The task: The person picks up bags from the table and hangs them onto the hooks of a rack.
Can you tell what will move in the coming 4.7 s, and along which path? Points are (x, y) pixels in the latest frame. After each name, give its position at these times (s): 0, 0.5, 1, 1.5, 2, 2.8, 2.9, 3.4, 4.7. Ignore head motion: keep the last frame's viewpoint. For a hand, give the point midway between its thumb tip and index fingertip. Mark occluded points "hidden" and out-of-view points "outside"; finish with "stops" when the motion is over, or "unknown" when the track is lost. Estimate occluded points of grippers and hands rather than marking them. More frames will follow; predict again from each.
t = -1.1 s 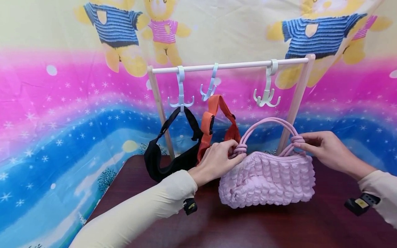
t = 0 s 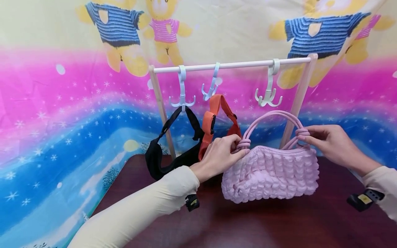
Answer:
pink quilted handbag: (270, 172) (272, 169) (273, 166) (275, 162) (275, 159) stops
left hand: (249, 149) (250, 145) (251, 141) (252, 139) (252, 134) (254, 133) (254, 133) (256, 133) (260, 127)
right hand: (301, 136) (304, 132) (305, 127) (306, 122) (307, 119) (308, 118) (309, 117) (309, 117) (306, 116)

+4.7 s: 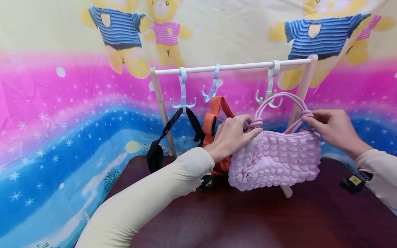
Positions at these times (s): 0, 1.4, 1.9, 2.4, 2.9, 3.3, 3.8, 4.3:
pink quilted handbag: (276, 158) (273, 160) (272, 161) (271, 161) (270, 163) (269, 164) stops
left hand: (261, 128) (262, 130) (261, 131) (260, 132) (260, 134) (259, 135) (259, 137) (258, 141)
right hand: (306, 117) (301, 120) (298, 121) (297, 121) (297, 124) (296, 125) (295, 126) (294, 128)

